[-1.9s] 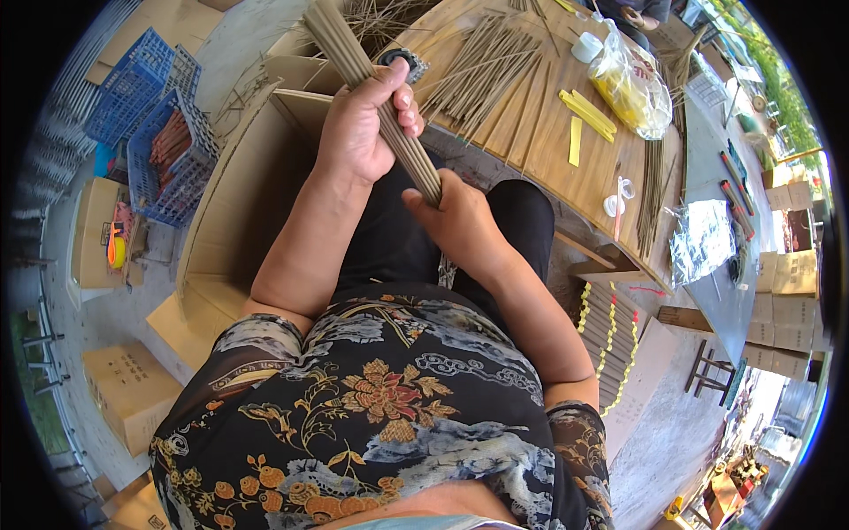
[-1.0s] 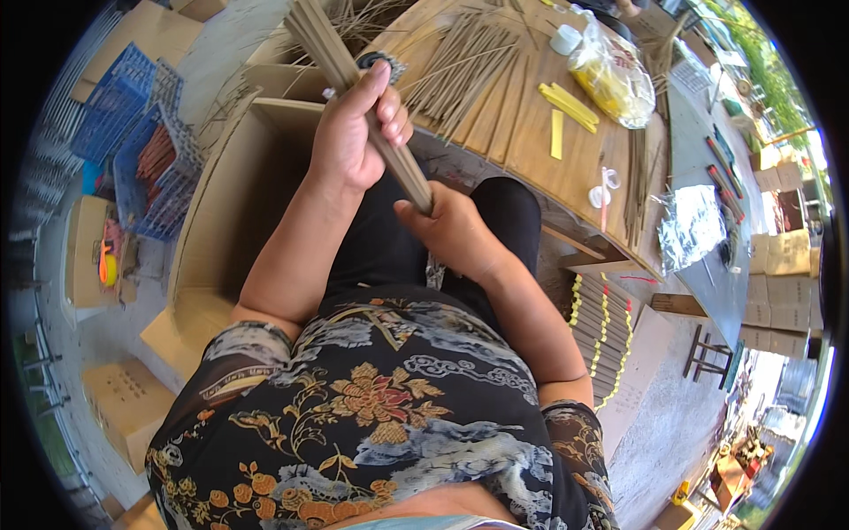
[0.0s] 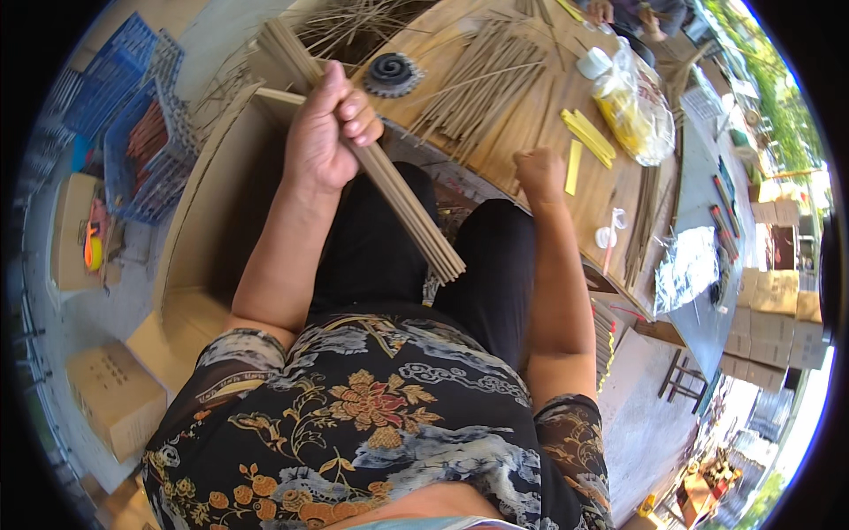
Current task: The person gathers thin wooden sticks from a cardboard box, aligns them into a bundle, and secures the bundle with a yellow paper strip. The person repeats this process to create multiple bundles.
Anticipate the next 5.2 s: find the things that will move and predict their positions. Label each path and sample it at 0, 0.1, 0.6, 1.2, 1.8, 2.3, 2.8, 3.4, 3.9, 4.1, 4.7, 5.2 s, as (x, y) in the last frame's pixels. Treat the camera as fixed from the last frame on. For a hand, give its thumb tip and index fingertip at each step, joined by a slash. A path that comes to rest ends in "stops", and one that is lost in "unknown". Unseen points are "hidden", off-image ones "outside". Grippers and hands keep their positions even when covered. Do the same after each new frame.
bundle of thin wooden sticks: (365, 150) (364, 153) (376, 171) (384, 189) (381, 194) (381, 163) (378, 163) (376, 160) (377, 164) (380, 167) (351, 150) (354, 163)
single thin wooden stick: hidden (542, 129) (421, 135) (401, 172) hidden hidden hidden hidden hidden hidden hidden hidden
left hand: (329, 63)/(336, 100) (326, 67)/(337, 100) (335, 69)/(356, 99) (339, 70)/(363, 109) (342, 74)/(363, 107) (399, 96)/(410, 112) (389, 86)/(397, 118) (406, 121)/(420, 138) (388, 107)/(426, 121) (393, 118)/(429, 143) (369, 116)/(382, 170) (334, 82)/(347, 126)
right hand: (520, 156)/(521, 168) (532, 150)/(528, 154) (459, 266)/(464, 239) (459, 282)/(461, 262) (438, 296)/(454, 254) (387, 252)/(413, 257) (387, 259)/(420, 258) (395, 240)/(426, 240) (396, 250)/(425, 256) (393, 256)/(414, 257) (413, 258)/(440, 247) (429, 271)/(444, 262)

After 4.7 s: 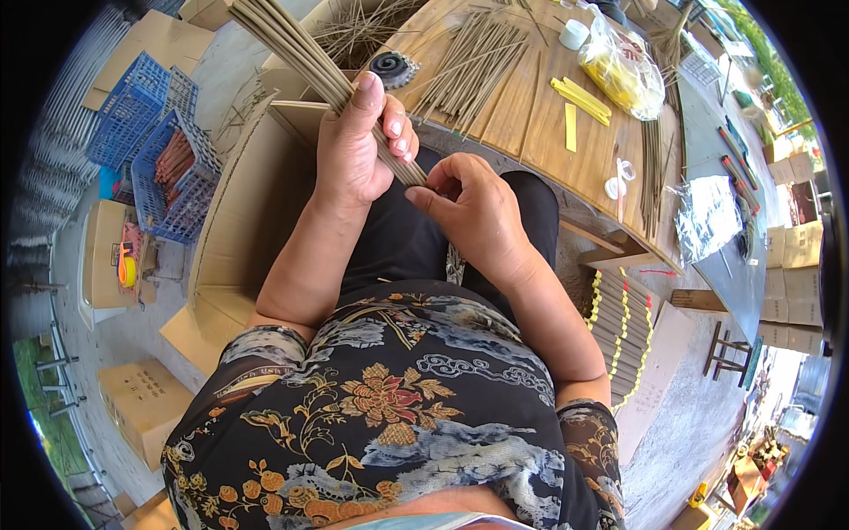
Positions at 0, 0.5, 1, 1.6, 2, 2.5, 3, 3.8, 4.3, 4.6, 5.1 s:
bundle of thin wooden sticks: (352, 106) (357, 120) (342, 120) (348, 109) (377, 91) (492, 9) (576, 22) (561, 37) (556, 31) (554, 25) (503, 42)
single thin wooden stick: hidden (397, 163) (400, 154) (540, 114) hidden hidden hidden hidden hidden hidden hidden
left hand: (360, 74)/(377, 115) (333, 61)/(348, 95) (299, 67)/(315, 91) (316, 61)/(323, 85) (363, 49)/(364, 77) (560, 39)/(538, 61) (641, 38)/(619, 35) (618, 43)/(599, 42) (616, 24)/(596, 32) (610, 2)/(591, 21) (546, 12)/(537, 41)
right hand: (418, 198)/(443, 188) (434, 209)/(449, 202) (494, 230)/(506, 222) (533, 126)/(547, 125) (499, 92)/(503, 92) (480, 108)/(492, 84) (527, 88)/(535, 88) (524, 83)/(531, 86) (520, 80)/(533, 86) (518, 88)/(530, 95) (495, 121)/(513, 129)

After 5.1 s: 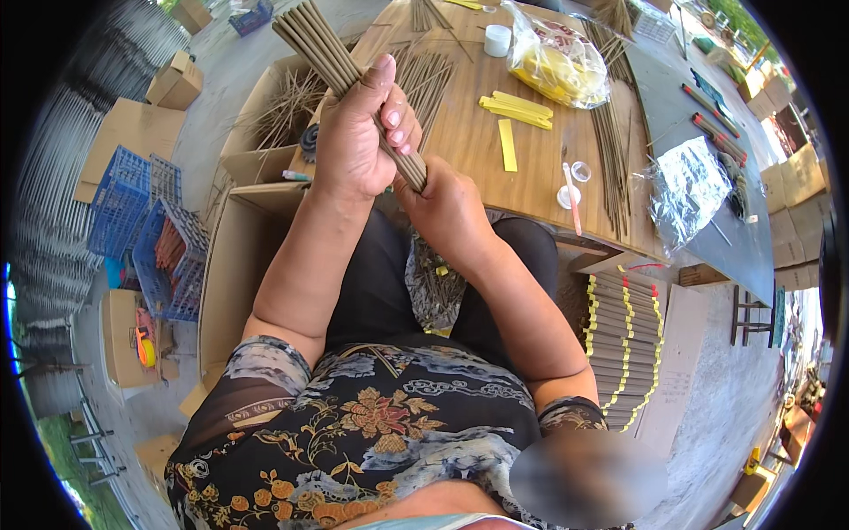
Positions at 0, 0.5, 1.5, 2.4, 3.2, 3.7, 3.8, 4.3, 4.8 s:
bundle of thin wooden sticks: (365, 106) (341, 128) (430, 60) (411, 74) (443, 192) (468, 191) (446, 210) (460, 203) (428, 238)
left hand: (381, 60)/(384, 96) (312, 45)/(319, 81) (472, 47)/(454, 59) (453, 77)/(440, 92) (462, 240)/(453, 228) (448, 225)/(440, 205) (454, 243)/(450, 227) (440, 237)/(422, 211) (441, 279)/(433, 269)
right hand: (394, 184)/(419, 183) (403, 201)/(418, 199) (426, 128)/(435, 130) (412, 150)/(418, 145) (473, 96)/(452, 109) (496, 116)/(485, 143) (487, 115)/(473, 143) (485, 123)/(470, 162) (430, 157)/(434, 194)

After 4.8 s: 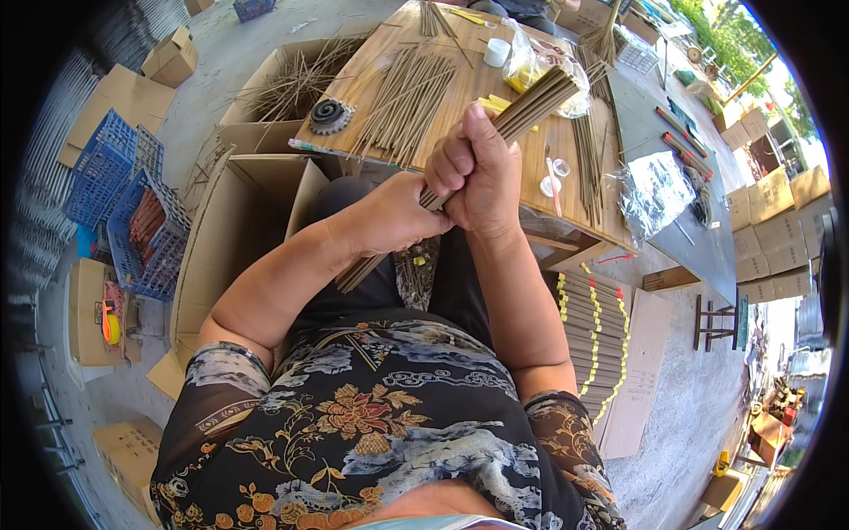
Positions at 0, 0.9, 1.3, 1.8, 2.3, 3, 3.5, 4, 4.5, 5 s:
bundle of thin wooden sticks: (454, 179) (443, 183) (433, 194) (389, 160) (386, 144) (378, 154) (333, 183) (365, 158) stops
yellow paper strip: (496, 145) (496, 145) (496, 145) (496, 145) (496, 145) (496, 145) (496, 145) (470, 175) (492, 141) (498, 126)
left hand: (453, 225)/(445, 218) (434, 223)/(429, 205) (408, 211)/(419, 221) (376, 167)/(388, 189) (373, 148)/(388, 172) (371, 151)/(383, 176) (343, 151)/(359, 174) (352, 158)/(367, 184) stops
right hand: (475, 107)/(472, 136) (467, 121)/(462, 149) (449, 127)/(442, 156) (491, 104)/(499, 105) (498, 144)/(507, 150) (395, 259)/(377, 238) (389, 152)/(384, 135) (478, 197)/(482, 182) (501, 154)/(506, 163) (512, 131)/(513, 129)

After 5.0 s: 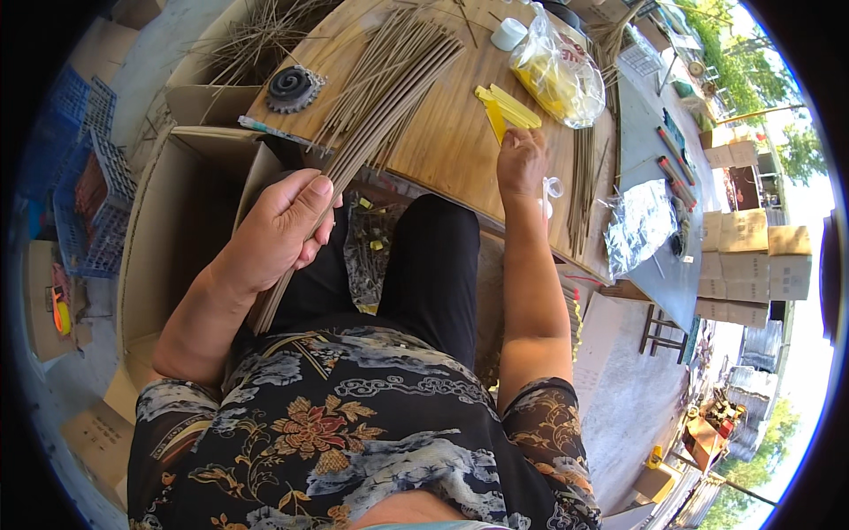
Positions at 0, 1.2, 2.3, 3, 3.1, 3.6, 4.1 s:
bundle of thin wooden sticks: (340, 172) (340, 221) (363, 269) (363, 277) (365, 279) (370, 258) (381, 275)
yellow paper strip: (497, 123) (498, 171) stops
yellow paper strip: hidden (383, 263) (355, 286) (356, 292) (357, 295) (359, 280) (366, 285)
left hand: (323, 176)/(336, 207) (331, 223)/(356, 237) (339, 281)/(370, 260) (344, 274)/(365, 303) (345, 273)/(366, 304) (341, 275)/(364, 251) (360, 297)/(379, 256)
right hand: (513, 133)/(514, 130) (387, 289)/(378, 275) (356, 297)/(360, 307) (362, 302)/(367, 313) (365, 302)/(368, 311) (365, 292)/(394, 286) (372, 308)/(370, 309)

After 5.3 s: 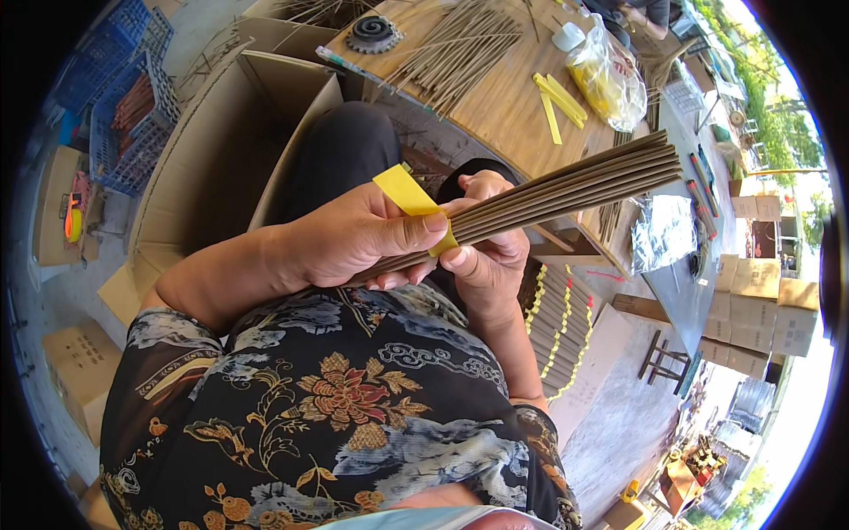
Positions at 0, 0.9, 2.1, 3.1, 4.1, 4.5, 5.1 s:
bundle of thin wooden sticks: (484, 219) (476, 209) (463, 183) (469, 191) (491, 190) (500, 187) (524, 150)
yellow paper strip: (419, 207) (432, 213) (446, 200) (440, 199) (448, 203) (453, 204) (495, 170)
left hand: (441, 217)/(454, 237) (442, 226)/(459, 206) (424, 196)/(449, 161) (447, 230)/(463, 196) (455, 210)/(447, 214) (466, 206)/(456, 219) (505, 174)/(491, 177)
right hand: (447, 253)/(443, 216) (456, 204)/(459, 202) (449, 201)/(462, 175) (448, 217)/(450, 188) (567, 128)/(542, 150) (574, 124)/(552, 145) (608, 131)/(587, 128)

